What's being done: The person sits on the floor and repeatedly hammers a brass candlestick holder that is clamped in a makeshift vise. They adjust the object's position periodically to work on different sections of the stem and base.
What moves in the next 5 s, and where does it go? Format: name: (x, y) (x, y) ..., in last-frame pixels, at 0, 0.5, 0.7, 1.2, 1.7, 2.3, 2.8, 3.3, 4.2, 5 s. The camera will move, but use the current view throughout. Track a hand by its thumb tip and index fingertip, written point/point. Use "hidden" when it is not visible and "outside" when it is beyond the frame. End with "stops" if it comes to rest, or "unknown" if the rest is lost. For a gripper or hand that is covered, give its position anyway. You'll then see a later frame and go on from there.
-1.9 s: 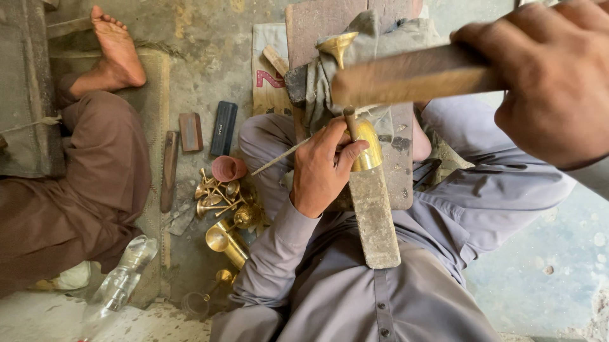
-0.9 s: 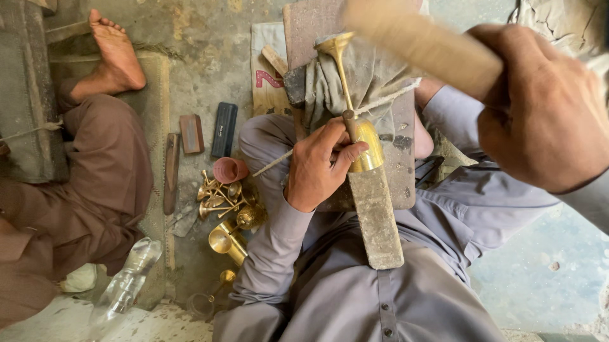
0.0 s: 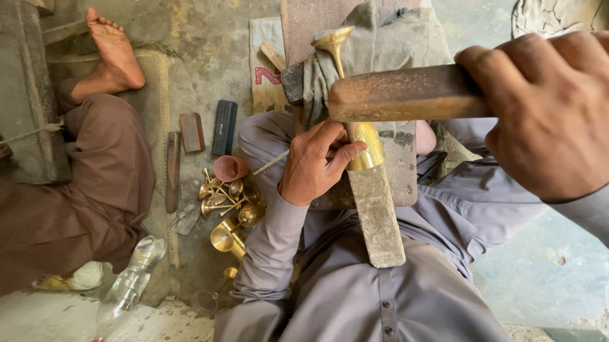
wooden striking stick: (447, 92) (447, 106) (447, 77) (419, 56) (389, 53) (436, 78) (415, 74) (427, 64) (425, 77) (390, 68)
small metal chisel: (348, 131) (345, 138) (326, 110) (341, 113) (344, 116) (349, 124) (345, 129) (347, 124) (346, 133) (343, 131)
left hand: (367, 144)/(347, 133) (363, 149)/(350, 130) (347, 128)/(333, 116) (361, 130)/(341, 126) (361, 134)/(342, 126) (363, 135)/(345, 129) (361, 136)/(345, 131) (365, 141)/(347, 133) (365, 143)/(346, 140) (365, 142)/(346, 140)
right hand: (502, 95)/(469, 58) (492, 114)/(467, 70) (490, 92)/(489, 49) (451, 68)/(447, 38) (436, 80)/(434, 50) (439, 84)/(459, 58) (426, 72)/(440, 62) (435, 62)/(440, 38) (434, 75)/(434, 59) (431, 77)/(422, 54)

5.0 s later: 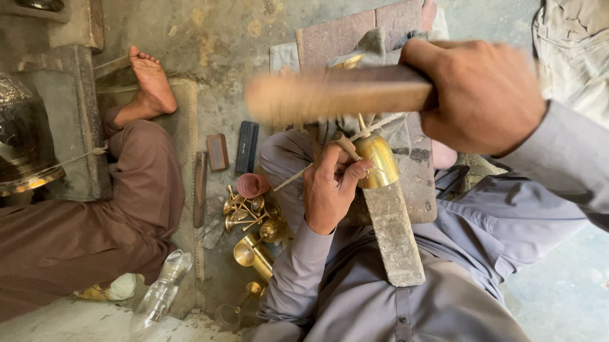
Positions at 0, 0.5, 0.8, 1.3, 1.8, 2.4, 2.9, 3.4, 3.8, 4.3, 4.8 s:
wooden striking stick: (390, 89) (384, 88) (434, 95) (417, 105) (454, 107) (514, 140) (524, 153) (596, 200) (579, 167) (512, 193) (556, 164)
small metal chisel: (349, 149) (351, 153) (352, 155) (349, 156) (350, 158) (387, 139) (403, 150) (406, 167) (401, 150) (401, 164) (394, 151)
left hand: (370, 159)/(352, 157) (372, 162)/(352, 163) (371, 163)/(354, 160) (370, 164)/(348, 166) (364, 162)/(350, 163) (387, 162)/(385, 133) (387, 164)/(401, 143) (382, 170)/(408, 157) (385, 163)/(402, 141) (377, 165)/(404, 154) (381, 162)/(393, 144)
right hand: (431, 96)/(421, 75) (434, 104)/(424, 82) (427, 91)/(438, 79) (433, 104)/(433, 89) (452, 99)/(469, 92) (545, 168)/(545, 123) (539, 191)/(553, 144) (520, 204)/(572, 180) (524, 202)/(565, 171) (530, 212)/(540, 176) (537, 194)/(567, 148)

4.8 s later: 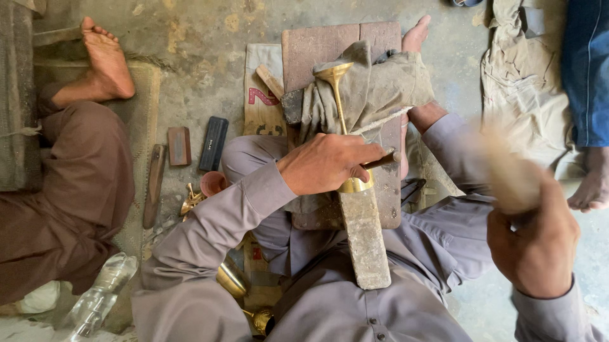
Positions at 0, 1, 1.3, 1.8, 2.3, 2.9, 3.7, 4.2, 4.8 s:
wooden striking stick: (514, 181) (494, 172) (478, 188) (477, 177) (518, 153) (469, 154) (418, 105) (366, 125) (375, 137)
small metal chisel: (381, 161) (374, 163) (379, 169) (372, 166) (364, 158) (360, 159) (328, 167) (324, 173) (314, 172)
left hand: (367, 170)/(381, 154) (363, 171)/(377, 153) (360, 182)/(381, 163) (358, 173)/(370, 158) (366, 177)/(365, 151) (364, 175)/(359, 155) (348, 173)/(337, 169) (340, 170)/(331, 168) (352, 173)/(348, 166)
right hand: (498, 206)/(523, 168) (498, 202)/(518, 158) (499, 205)/(498, 167) (521, 213)/(506, 171) (507, 173)/(527, 140) (510, 180)/(494, 140) (407, 100)/(402, 84) (297, 144)/(309, 126) (311, 173)/(299, 153)

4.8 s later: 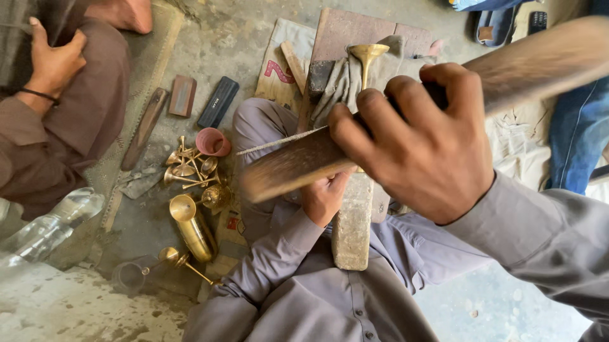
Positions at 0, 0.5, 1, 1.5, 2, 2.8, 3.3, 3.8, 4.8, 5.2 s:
wooden striking stick: (428, 106) (464, 137) (485, 113) (412, 112) (400, 128) (467, 121) (475, 143) (522, 137) (522, 166) (480, 169)
small metal chisel: (320, 156) (312, 153) hidden hidden hidden hidden hidden hidden (338, 147) (330, 147)
left hand: (353, 167)/(350, 161) (342, 150)/(337, 160) (341, 137)/(336, 135) (342, 140)/(335, 138) (347, 144)/(343, 137) (350, 139)/(350, 136) (351, 148)/(342, 136) (357, 147)/(351, 137) (364, 148)/(353, 147) (367, 158)/(352, 147)
right hand: (349, 132)/(348, 106) (395, 139)/(402, 119) (419, 120)/(414, 83) (371, 125)/(355, 91) (369, 140)/(351, 107) (415, 129)/(404, 100) (423, 136)/(412, 110) (423, 137)/(411, 107) (462, 151)/(457, 129) (467, 151)/(455, 123)

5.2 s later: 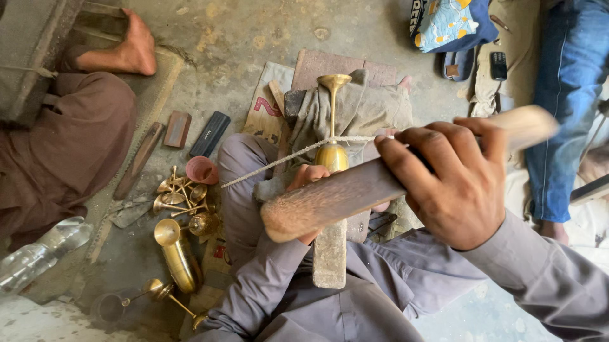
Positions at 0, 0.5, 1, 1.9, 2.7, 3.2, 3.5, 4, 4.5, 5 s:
wooden striking stick: (409, 174) (461, 161) (464, 170) (431, 104) (432, 87) (410, 95) (413, 113) (422, 139) (465, 84) (433, 102)
small metal chisel: (306, 176) (296, 176) (302, 153) (336, 148) (332, 149) (333, 150) (334, 154) (336, 160) (337, 149) (339, 149)
left hand: (340, 185)/(326, 175) (315, 172)/(305, 172) (316, 160)/(307, 151) (346, 159)/(337, 148) (344, 160)/(334, 153) (342, 159)/(336, 151) (343, 160)/(338, 146) (344, 168)/(337, 160) (345, 161)/(341, 143) (346, 162)/(341, 146)
right hand: (398, 161)/(383, 137) (433, 155)/(432, 135) (460, 197)/(481, 177) (447, 144)/(450, 103) (439, 131)/(449, 88) (447, 121)/(434, 83) (449, 131)/(433, 95) (457, 156)/(444, 126) (445, 137)/(471, 100) (447, 127)/(447, 93)

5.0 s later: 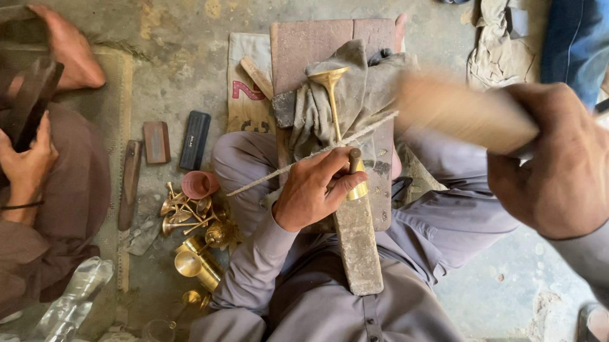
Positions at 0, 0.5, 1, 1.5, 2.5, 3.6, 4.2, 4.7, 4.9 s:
wooden striking stick: (481, 120) (467, 150) (459, 164) (394, 256) (408, 213) (426, 125) (414, 107) (405, 114) (410, 124)
small metal chisel: (354, 161) (354, 168) (313, 163) (327, 175) (347, 155) (329, 167) (323, 167) (321, 171) (320, 173)
left hand: (365, 178)/(355, 157) (366, 180)/(351, 165) (330, 173)/(320, 162) (343, 188)/(329, 176) (356, 177)/(348, 147) (345, 177)/(337, 158) (338, 174)/(328, 166) stops
right hand: (492, 136)/(495, 94) (505, 147)/(494, 123) (451, 198)/(468, 176) (369, 196)/(378, 164) (398, 228)/(420, 208) (453, 144)/(459, 105) (380, 100)/(384, 96) (363, 107)/(386, 102) (362, 125)/(396, 121)

